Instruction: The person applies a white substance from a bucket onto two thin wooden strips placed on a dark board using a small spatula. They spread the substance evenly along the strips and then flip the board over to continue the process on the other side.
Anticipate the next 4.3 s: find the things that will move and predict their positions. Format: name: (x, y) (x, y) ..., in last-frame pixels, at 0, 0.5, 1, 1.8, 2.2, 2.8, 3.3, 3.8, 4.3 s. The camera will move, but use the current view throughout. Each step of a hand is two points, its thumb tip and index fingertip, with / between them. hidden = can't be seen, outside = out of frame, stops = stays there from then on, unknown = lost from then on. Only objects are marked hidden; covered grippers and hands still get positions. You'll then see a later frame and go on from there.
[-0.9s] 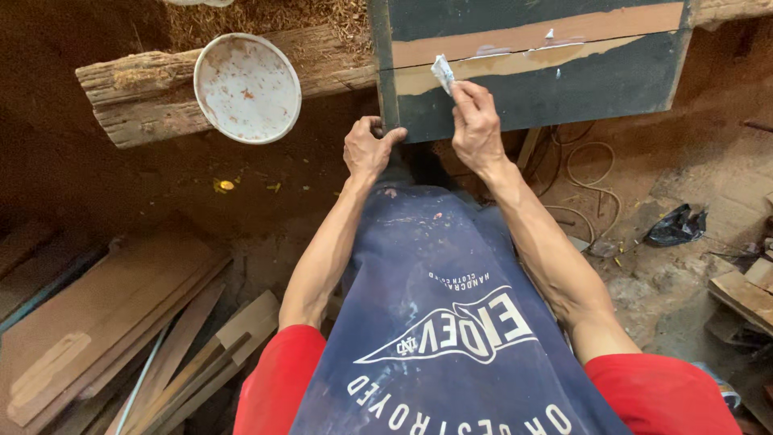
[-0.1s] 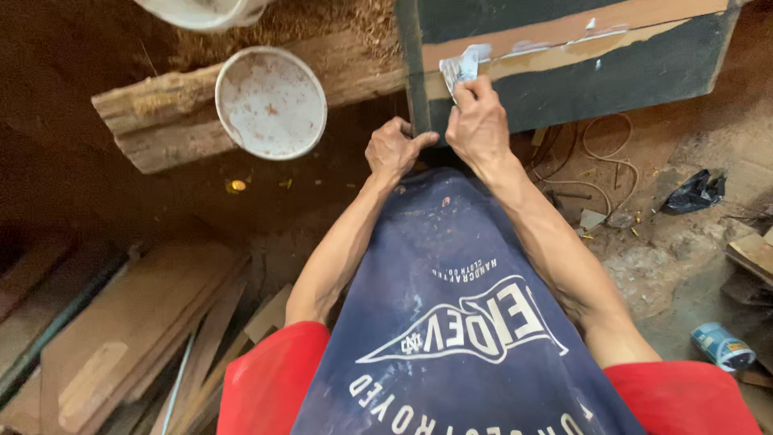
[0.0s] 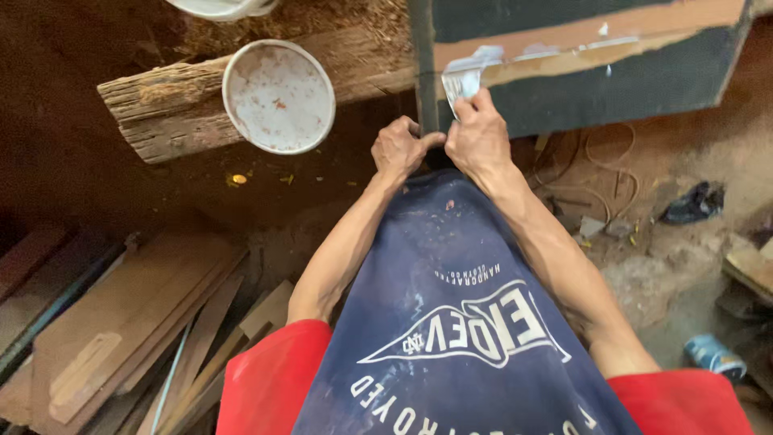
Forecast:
small metal spatula: (463, 89) (457, 96) (519, 88) (559, 76) (640, 61) (548, 94) (503, 103) (451, 88) (446, 92)
left hand: (443, 135)/(417, 133) (445, 136)/(418, 132) (446, 137)/(419, 134) (450, 134)/(424, 131) (450, 146)/(424, 143) (464, 140)/(440, 138) (467, 140)/(443, 137) (456, 127)/(446, 130) (447, 126)/(442, 129)
right hand: (460, 112)/(458, 97) (457, 119)/(454, 101) (517, 114)/(513, 92) (569, 106)/(560, 74) (634, 100)/(631, 70) (555, 98)/(556, 90) (508, 83)/(505, 86) (449, 123)/(444, 95) (442, 121)/(439, 98)

